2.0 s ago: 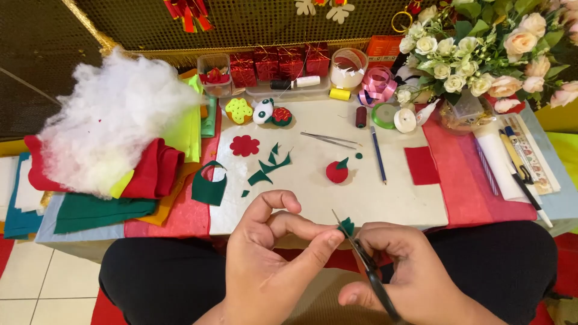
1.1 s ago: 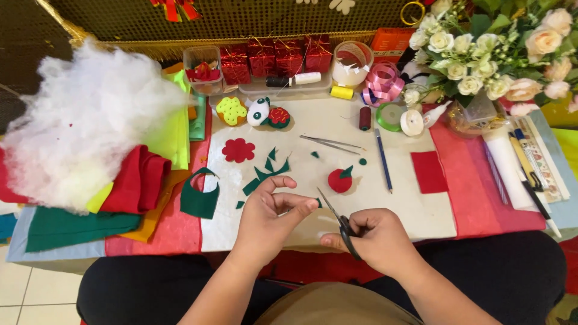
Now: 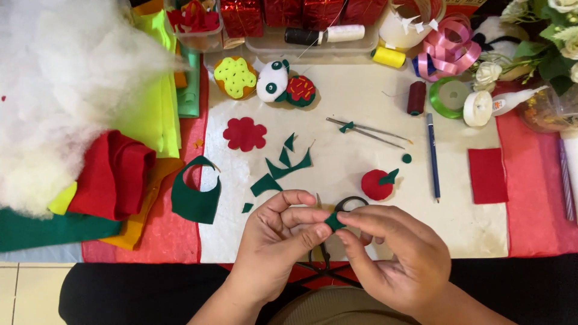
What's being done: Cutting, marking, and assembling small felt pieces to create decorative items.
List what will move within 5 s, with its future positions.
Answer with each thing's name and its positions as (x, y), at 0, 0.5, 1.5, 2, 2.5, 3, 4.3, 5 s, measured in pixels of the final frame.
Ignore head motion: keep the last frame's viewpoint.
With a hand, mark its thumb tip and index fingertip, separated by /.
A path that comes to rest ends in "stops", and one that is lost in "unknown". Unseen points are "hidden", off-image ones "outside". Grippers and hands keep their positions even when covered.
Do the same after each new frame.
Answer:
black-handled scissors: (329, 237) (329, 237) (329, 237) (329, 237) (329, 237) (329, 237) (329, 237) (323, 198)
small notched green felt piece: (333, 220) (336, 228) (347, 230) (355, 219) (288, 168) (288, 168) hidden hidden
wedge-shaped green felt scrap: (265, 185) (265, 185) (265, 185) (265, 185) (265, 185) (276, 184) hidden (252, 180)
spiky green felt scrap: (289, 169) (289, 169) (289, 169) (289, 169) (289, 169) (298, 162) (271, 148) (264, 157)
left hand: (325, 229)/(317, 202) (341, 254)/(320, 191) (344, 244)/(340, 231) (337, 226)/(332, 204) (239, 167)/(236, 153) (266, 184)/(280, 159) (296, 186)/(307, 176) (305, 200)/(324, 189)
right hand: (340, 233)/(340, 215) (349, 230)/(345, 223) (362, 235)/(364, 229) (413, 210)/(421, 199) (409, 197)/(417, 196) (411, 190)/(421, 189) (402, 188)/(400, 185) (384, 193)/(389, 172)

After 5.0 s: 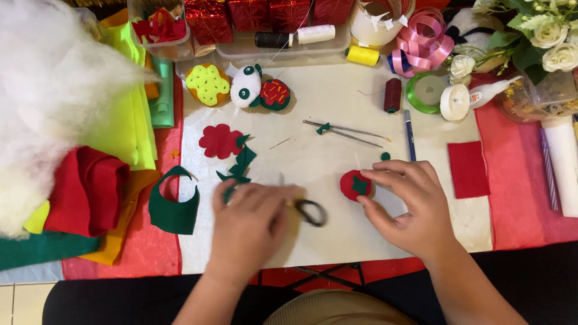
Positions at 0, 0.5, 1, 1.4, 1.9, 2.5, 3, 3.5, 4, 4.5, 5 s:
black-handled scissors: (293, 206) (245, 189) stops
red stuffed felt ball: (355, 185) (355, 185) (356, 181) (358, 185) (354, 191) (334, 201) (327, 195) stops
small green felt leaf: (359, 186) (358, 185) (361, 182) (363, 185) (359, 190) (338, 202) (330, 196) stops
left hand: (282, 206)/(300, 195) (308, 206)/(312, 189) (331, 210)/(358, 190) (297, 201)/(321, 172) (327, 212)/(333, 179) (337, 217)/(333, 184) (334, 216)/(327, 181) (315, 199)/(328, 198) (321, 199)/(319, 189) (363, 244)/(351, 185) (261, 220)/(268, 214)
right hand: (362, 196)/(363, 174) (368, 190)/(368, 186) (366, 187)/(365, 179) (350, 204)/(357, 148) (345, 206)/(355, 156) (332, 217)/(347, 179) (340, 201)/(339, 182) (338, 202)/(336, 192) (337, 200)/(337, 189) (376, 185)/(376, 176) (394, 182)/(395, 177)

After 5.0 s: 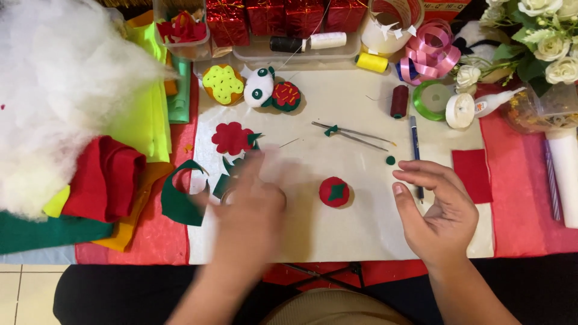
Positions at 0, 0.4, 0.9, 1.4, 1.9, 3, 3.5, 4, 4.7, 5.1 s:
black-handled scissors: (254, 180) (254, 180) (256, 180) (281, 200) (411, 203) (384, 273) outside outside outside (353, 309)
green felt piece with round cutout: (182, 203) (190, 210) (217, 189) (218, 192) (264, 230) (287, 229) (277, 226) (274, 229) (301, 272) (296, 270)
left hand: (268, 215)/(275, 209) (184, 212)/(183, 207) (206, 198)/(183, 160) (216, 210)/(219, 182) (263, 251)/(263, 210) (290, 256)/(280, 209) (282, 253)/(272, 211) (277, 256)/(263, 209) (311, 297)/(298, 252) (309, 297)/(295, 251)
right hand: (398, 182)/(399, 177) (389, 188)/(388, 183) (263, 207)/(282, 207) (323, 191)/(320, 179) (459, 209)/(435, 203) (376, 249)/(373, 251) outside (448, 272)/(447, 270) outside/(349, 321) outside/(367, 322)

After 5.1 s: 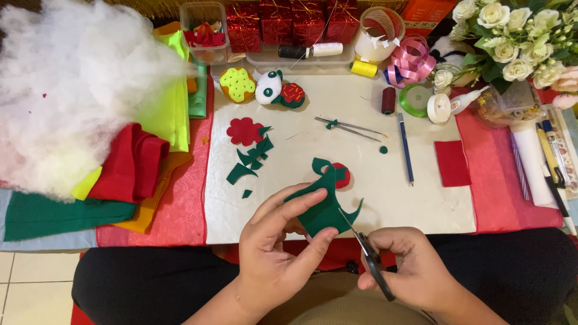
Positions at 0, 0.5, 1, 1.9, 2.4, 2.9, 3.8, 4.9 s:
black-handled scissors: (367, 248) (367, 247) (369, 247) (352, 224) (345, 214) (335, 194) (374, 179) (385, 166)
green felt piece with round cutout: (322, 211) (331, 217) (333, 216) (320, 203) (314, 194) (295, 178) (300, 192) (308, 195)
crescent green felt offcut: hidden hidden hidden hidden (316, 162) (303, 153) (279, 154) (279, 154)
left hand: (333, 233)/(322, 194) (343, 240)/(333, 202) (345, 241)/(337, 218) (334, 224)/(325, 203) (326, 215)/(318, 193) (304, 201)/(281, 171) (308, 205)/(301, 185) (304, 199)/(295, 177)
right hand: (352, 282)/(375, 274) (359, 282)/(373, 272) (362, 279)/(374, 271) (340, 248)/(361, 248) (331, 235)/(351, 239) (325, 214)/(350, 221) (314, 212)/(345, 164) (320, 201)/(331, 186)

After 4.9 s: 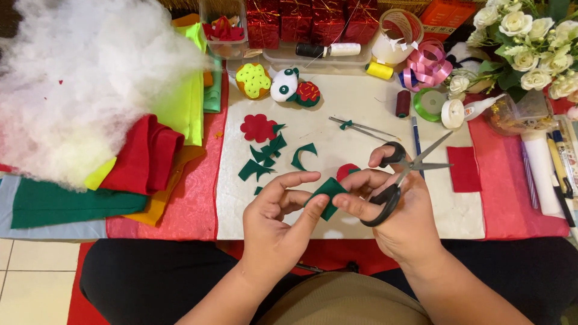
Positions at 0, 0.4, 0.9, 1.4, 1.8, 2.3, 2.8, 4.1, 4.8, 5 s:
black-handled scissors: (406, 170) (407, 166) (410, 173) (402, 182) (399, 201) (376, 217) (375, 223) (362, 215) (375, 191) (382, 193)
green felt piece with round cutout: (328, 196) (337, 193) (334, 196) (327, 208) (329, 216) (331, 217) (332, 218) (328, 216) (320, 188) (327, 191)
left hand: (325, 199)/(316, 177) (331, 207)/(300, 176) (320, 200)/(295, 182) (335, 214)/(310, 187) (333, 221)/(314, 175) (331, 221)/(314, 181) (332, 223)/(313, 185) (329, 216)/(314, 182) (319, 190)/(296, 176) (324, 196)/(301, 189)
right hand: (338, 203)/(350, 187) (347, 190)/(372, 165) (343, 196)/(378, 163) (340, 201)/(346, 197) (343, 223)/(371, 186) (369, 266)/(400, 226) (368, 271)/(406, 230) (354, 250)/(401, 222) (358, 230)/(364, 183) (335, 211)/(364, 186)

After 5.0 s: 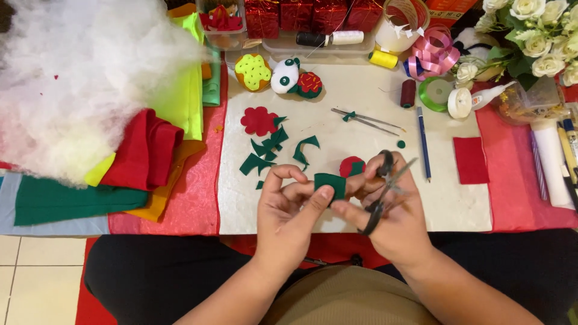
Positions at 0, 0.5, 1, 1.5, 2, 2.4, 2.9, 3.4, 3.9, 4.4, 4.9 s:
black-handled scissors: (387, 188) (411, 175) (361, 209) (340, 228) (342, 223) (345, 224) (344, 218) (343, 216) (371, 217) (397, 201) (419, 186)
green felt piece with round cutout: (330, 186) (335, 192) (315, 186) (309, 191) (309, 192) (315, 196) (316, 193) (311, 190) (322, 215) (330, 220) (353, 218)
left hand: (326, 191)/(303, 184) (325, 198)/(312, 201) (315, 197)/(311, 184) (313, 202)/(305, 191) (313, 203)/(303, 191) (322, 206)/(313, 193) (323, 203)/(316, 188) (320, 199)/(302, 168) (330, 217)/(318, 158) (339, 224)/(337, 181) (335, 227)/(340, 228)
right hand: (338, 206)/(368, 180) (351, 200)/(383, 162) (337, 238)/(352, 232) (313, 257)/(354, 237) (315, 247)/(365, 242) (319, 251)/(360, 244) (320, 241)/(359, 239) (319, 231)/(362, 236) (365, 258)/(394, 219) (349, 225)/(379, 187) (371, 220)/(389, 186)

